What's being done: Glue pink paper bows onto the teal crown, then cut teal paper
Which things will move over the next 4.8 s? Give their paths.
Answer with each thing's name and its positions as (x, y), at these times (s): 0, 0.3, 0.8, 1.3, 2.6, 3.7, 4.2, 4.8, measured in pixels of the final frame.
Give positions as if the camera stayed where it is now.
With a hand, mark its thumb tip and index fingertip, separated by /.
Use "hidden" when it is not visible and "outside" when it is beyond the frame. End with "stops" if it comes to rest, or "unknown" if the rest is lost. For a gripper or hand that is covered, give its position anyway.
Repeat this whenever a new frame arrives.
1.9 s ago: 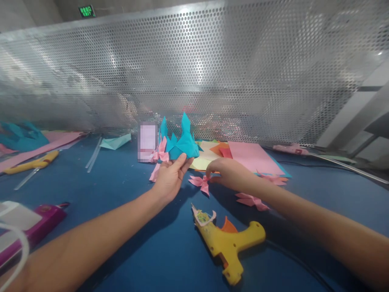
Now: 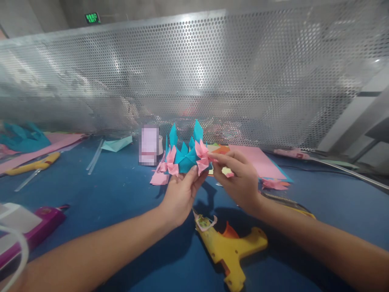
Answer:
teal paper crown: (185, 154) (184, 154) (186, 155) (187, 155) (187, 156) (195, 156) (194, 156) (198, 159)
pink paper bow: (202, 157) (200, 157) (202, 159) (201, 159) (201, 159) (208, 169) (208, 173) (209, 176)
left hand: (200, 163)/(199, 162) (200, 164)/(199, 163) (200, 165)/(201, 165) (203, 167)/(203, 169) (203, 166)/(200, 172) (207, 168)/(206, 175) (205, 170)/(206, 175) (205, 175)/(198, 183)
right hand: (217, 163)/(207, 155) (213, 166)/(205, 158) (210, 163)/(207, 159) (208, 165)/(200, 162) (205, 169)/(198, 166) (212, 158)/(207, 164) (210, 160)/(209, 165) (215, 162)/(214, 170)

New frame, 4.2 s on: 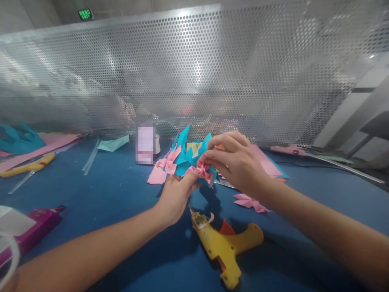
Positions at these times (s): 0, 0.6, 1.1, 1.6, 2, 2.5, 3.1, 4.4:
teal paper crown: (190, 154) (194, 156) (212, 153) (208, 152) (207, 152) (204, 155) stops
pink paper bow: (203, 170) (205, 174) (201, 161) (199, 164) (200, 166) (198, 168) stops
left hand: (201, 168)/(201, 173) (201, 172)/(194, 181) (203, 160)/(196, 156) (203, 162)/(200, 161) (196, 154)/(197, 161) (199, 156)/(196, 166) stops
right hand: (205, 157)/(204, 163) (210, 159)/(210, 167) (212, 153)/(212, 158) (212, 153)/(212, 160) (211, 155)/(211, 163) (209, 160)/(208, 167) stops

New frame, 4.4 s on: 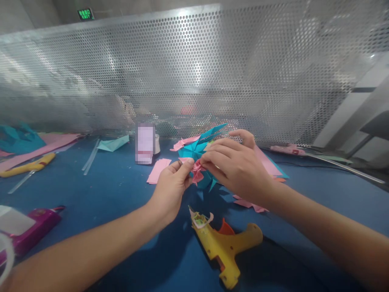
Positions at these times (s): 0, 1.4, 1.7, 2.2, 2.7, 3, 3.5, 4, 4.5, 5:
teal paper crown: (201, 154) (206, 155) (206, 155) (206, 155) (206, 155) (204, 155) (202, 154) (193, 154) (188, 155) (184, 155)
pink paper bow: (196, 170) (194, 161) (193, 160) (193, 161) (193, 161) (193, 162) (192, 161) (172, 155) (165, 159) (162, 165)
left hand: (199, 158)/(194, 166) (200, 173)/(198, 172) (200, 171)/(199, 170) (203, 172)/(197, 173) (203, 172)/(197, 174) (201, 172)/(196, 174) (210, 174)/(205, 169) (193, 161)/(191, 156) (187, 163)/(186, 165) (187, 165)/(181, 173)
right hand: (207, 160)/(207, 166) (205, 159)/(206, 164) (205, 159)/(206, 163) (205, 159)/(207, 165) (206, 159)/(207, 166) (205, 159)/(206, 165) (206, 155)/(205, 156) (236, 158)/(231, 163) (250, 212)/(240, 202) (245, 266)/(215, 233)

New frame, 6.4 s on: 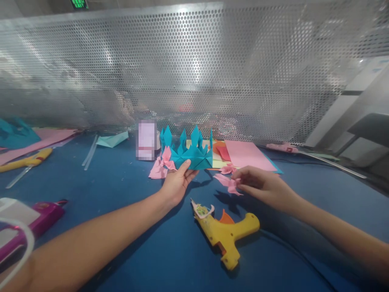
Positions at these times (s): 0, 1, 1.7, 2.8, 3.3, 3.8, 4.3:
pink paper bow: (229, 183) (206, 184) stops
yellow hot glue gun: (224, 231) (224, 220) (229, 181) (229, 179) (232, 173) (234, 169) (233, 172)
left hand: (191, 160)/(191, 160) (190, 159)/(190, 159) (198, 163)/(196, 171) (201, 166)/(200, 169) (201, 166)/(199, 166) stops
right hand: (237, 184)/(235, 182) (246, 225)/(222, 214) (224, 190)/(226, 192) (224, 186)/(223, 184) (226, 180)/(229, 183) stops

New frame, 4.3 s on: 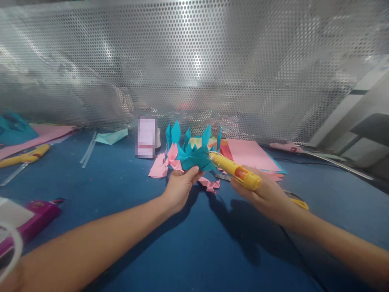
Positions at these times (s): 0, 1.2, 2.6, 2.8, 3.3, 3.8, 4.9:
teal paper crown: (193, 152) (193, 148) (190, 148) (190, 148) (193, 150) (190, 148) (187, 143)
pink paper bow: (173, 158) (171, 157) (168, 156) (166, 156) (169, 155) (167, 155) (164, 152)
yellow hot glue gun: (238, 172) (230, 183) (227, 199) (223, 198) (225, 189) (227, 196) (235, 255)
left hand: (203, 165)/(200, 166) (198, 161)/(196, 166) (191, 157)/(195, 157) (190, 157)/(193, 155) (193, 158)/(196, 159) (191, 157)/(192, 158) (186, 152)/(188, 152)
right hand: (231, 179)/(234, 182) (227, 192)/(233, 196) (227, 201)/(225, 197) (227, 202)/(222, 191) (230, 193)/(225, 182) (245, 198)/(226, 186) (212, 188)/(209, 182)

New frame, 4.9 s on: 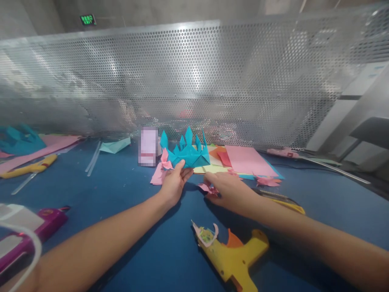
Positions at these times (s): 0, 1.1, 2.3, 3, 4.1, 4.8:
pink paper bow: (208, 189) (200, 165) (195, 160) stops
left hand: (185, 160)/(187, 160) (194, 164)/(194, 171) (194, 164)/(194, 167) (194, 163)/(194, 166) (198, 167)/(198, 170) (199, 168)/(197, 172)
right hand: (210, 194)/(207, 188) (206, 172)/(208, 170) (203, 166)/(202, 165) (202, 165)/(200, 166) stops

